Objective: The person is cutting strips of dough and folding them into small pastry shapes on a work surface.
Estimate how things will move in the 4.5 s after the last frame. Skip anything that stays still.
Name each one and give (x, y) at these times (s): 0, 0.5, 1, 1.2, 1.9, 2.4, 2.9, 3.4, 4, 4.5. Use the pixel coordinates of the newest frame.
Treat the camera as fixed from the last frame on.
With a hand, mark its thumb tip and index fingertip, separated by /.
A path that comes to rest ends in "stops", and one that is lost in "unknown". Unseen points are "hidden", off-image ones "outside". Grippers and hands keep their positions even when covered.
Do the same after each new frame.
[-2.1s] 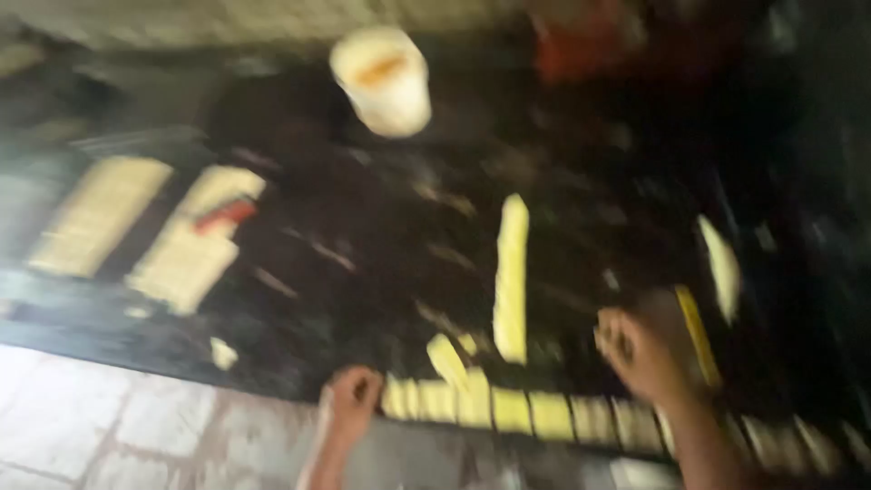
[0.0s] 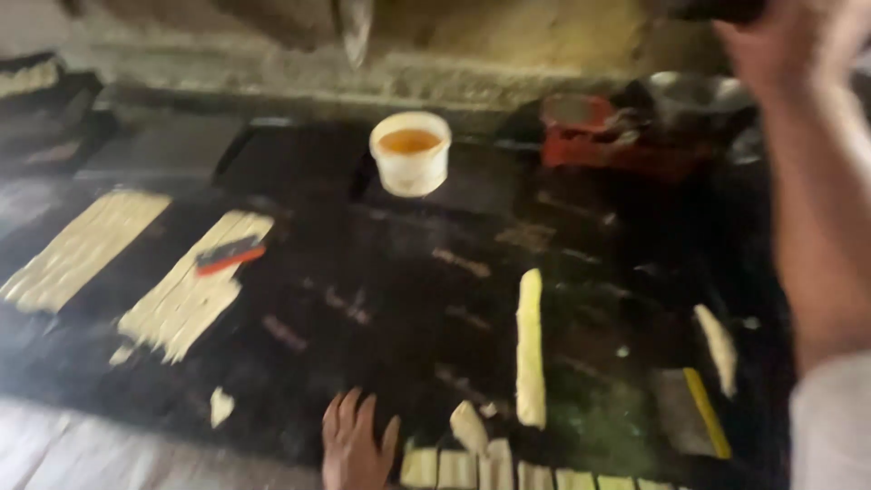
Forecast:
dark metal baking tray: (714, 8) (370, 342) outside outside (183, 451) (239, 449) (226, 418) (274, 399) stops
small square of dough: (419, 467) (419, 467) (419, 467) (419, 467) (419, 467) (419, 467) (419, 467) (419, 467) outside outside
left hand: (393, 422)/(370, 395) (386, 486)/(366, 461) outside outside outside outside (315, 433)/(294, 410) outside/(289, 467) outside outside/(457, 486)
right hand: (728, 29)/outside (517, 319)/(511, 273) (309, 457)/(318, 417) outside/(280, 452) (249, 458)/(256, 424) (367, 422)/(368, 394) (368, 447)/(355, 395) (439, 472)/(444, 456) outside outside

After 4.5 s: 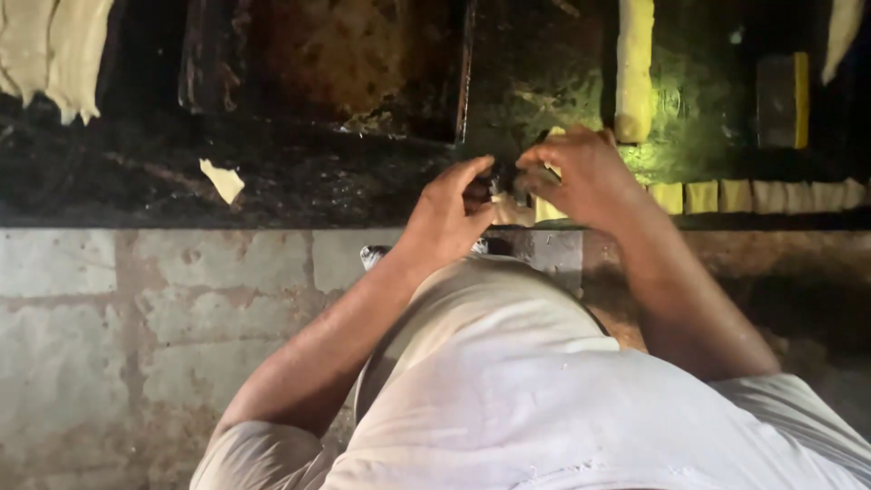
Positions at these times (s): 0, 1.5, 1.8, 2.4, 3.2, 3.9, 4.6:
small square of dough: (512, 210) (505, 148) (479, 152) (442, 177) (400, 117) (409, 104) (421, 86)
small square of dough: (548, 208) (548, 208) (548, 208) (548, 208) (548, 208) (548, 208) (532, 140)
left hand: (495, 208)/(491, 161) (496, 176)/(475, 151) (476, 168)/(485, 144) (448, 181)/(447, 163) (401, 114)/(407, 98) (436, 72)/(429, 37) (497, 159)/(507, 156)
right hand: (523, 188)/(525, 173) (505, 152)/(504, 133) (486, 197)/(496, 163) (458, 174)/(443, 153) (502, 88)/(488, 65) (564, 158)/(562, 155) (508, 175)/(516, 147)

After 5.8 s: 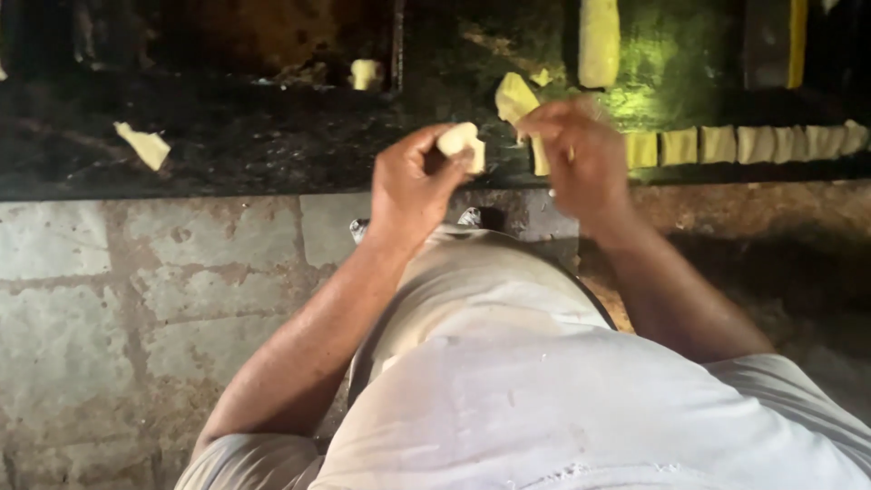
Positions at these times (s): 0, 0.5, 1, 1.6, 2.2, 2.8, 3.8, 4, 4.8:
small square of dough: (461, 143) (443, 135) (425, 123) (447, 126) (468, 129) (480, 123) (398, 115) (408, 112) (417, 87)
small square of dough: (542, 157) (542, 157) (542, 157) (542, 157) (542, 157) (542, 157) (542, 157) (542, 157) (594, 174)
left hand: (474, 161)/(468, 134) (452, 152)/(445, 126) (435, 136)/(421, 106) (455, 133)/(446, 114) (477, 142)/(477, 129) (464, 120)/(420, 59) (373, 88)/(371, 65) (395, 109)/(401, 85) (443, 102)/(430, 60)
right hand: (540, 135)/(510, 141) (548, 128)/(553, 127) (468, 162)/(466, 150) (509, 197)/(501, 189) (497, 168)/(501, 162) (488, 115)/(488, 106) (452, 97)/(418, 94) (560, 17)/(538, 1) (590, 181)/(605, 167)

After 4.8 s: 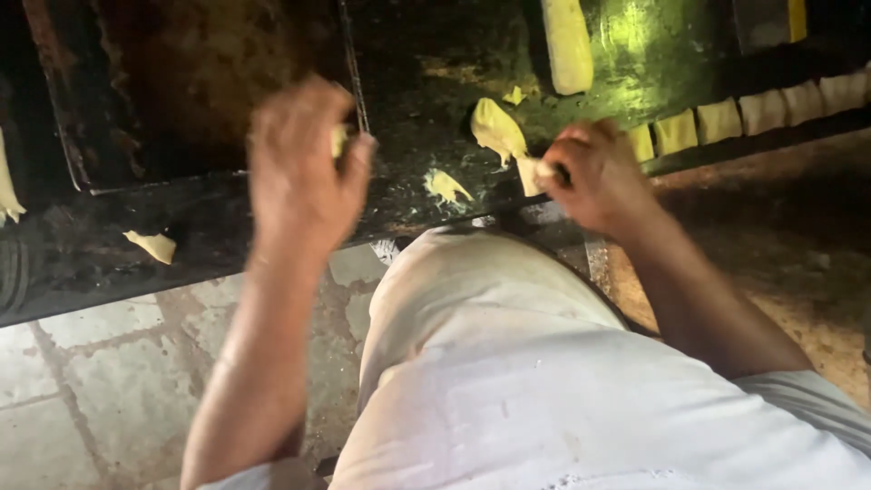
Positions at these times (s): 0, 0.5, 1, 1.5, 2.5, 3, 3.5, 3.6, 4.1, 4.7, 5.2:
small square of dough: (319, 150) (334, 136) stops
small square of dough: (536, 174) (361, 195) (407, 201) (516, 104) (533, 127) (527, 133) (485, 136) (483, 138) (473, 164) (419, 112) (355, 118)
left hand: (364, 138)/(340, 102) (343, 185)/(350, 174) (418, 199)/(410, 173) (519, 97)/(516, 85) (508, 126)/(519, 128) (511, 148)/(488, 156) (488, 136)/(489, 108) (482, 134)/(479, 105) (453, 154)/(420, 95) (311, 166)/(295, 140) (345, 112)/(345, 89)
right hand: (545, 176)/(557, 159) (412, 188)/(406, 170) (507, 197)/(502, 194) (543, 148)/(536, 136) (513, 161)/(527, 136) (533, 125)/(525, 106) (502, 173)/(505, 146) (505, 155)/(511, 150) (493, 147)/(489, 138) (448, 85)/(445, 72) (449, 18)/(434, 11)

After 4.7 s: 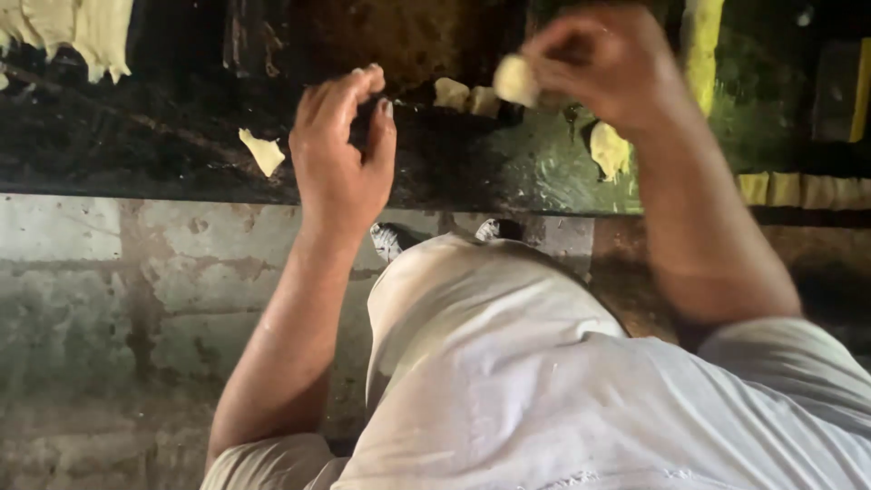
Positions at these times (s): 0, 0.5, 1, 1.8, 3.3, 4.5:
small square of dough: (516, 79) (432, 78) (392, 84) (351, 65) stops
small square of dough: (677, 170) (677, 170) (677, 170) (539, 125) (606, 140) (517, 131)
left hand: (380, 107)/(377, 73) (414, 70)/(422, 46) (395, 58)/(404, 57) (525, 134)/(523, 126) (605, 137)/(602, 127) (524, 134)/(495, 48)
right hand: (532, 68)/(532, 55) outside (768, 147)/(761, 138) (544, 169)/(555, 142) (612, 161)/(612, 147) (539, 127)/(535, 100)

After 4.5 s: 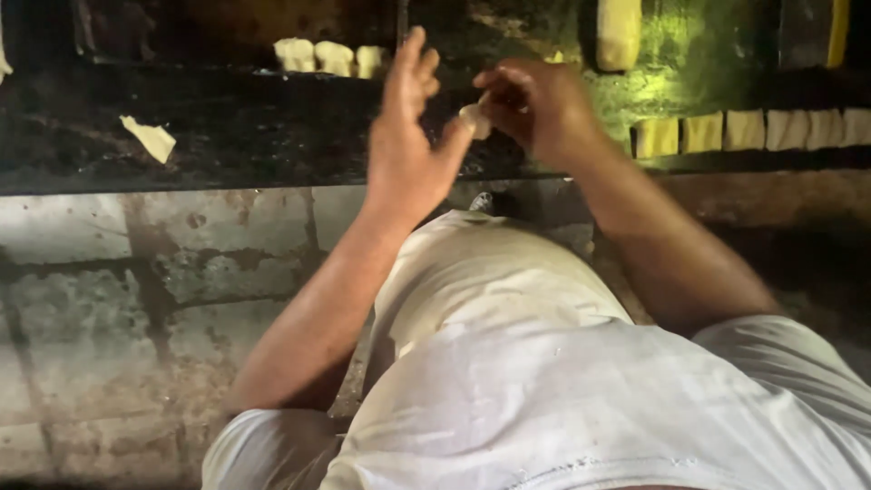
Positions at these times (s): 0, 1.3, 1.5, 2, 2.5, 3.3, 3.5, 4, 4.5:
small square of dough: (475, 120) (258, 86) (249, 76) (191, 78) stops
small square of dough: (656, 136) (656, 136) (656, 136) (570, 167) (392, 87) (443, 117) (459, 104) (475, 99) (438, 98)
left hand: (465, 124)/(420, 41) (255, 80)/(268, 66) (229, 71)/(249, 59) (410, 149)/(409, 115) (411, 94)/(396, 93) (465, 144)/(471, 121) (463, 115)/(474, 113) (476, 110)/(468, 104) (445, 114)/(462, 83)
right hand: (491, 114)/(483, 88) (549, 50)/(542, 40) (682, 92)/(679, 79) (583, 180)/(594, 167) (413, 151)/(414, 119) (467, 102)/(481, 81) (469, 107)/(482, 89) (484, 97)/(481, 64) (450, 139)/(460, 112)

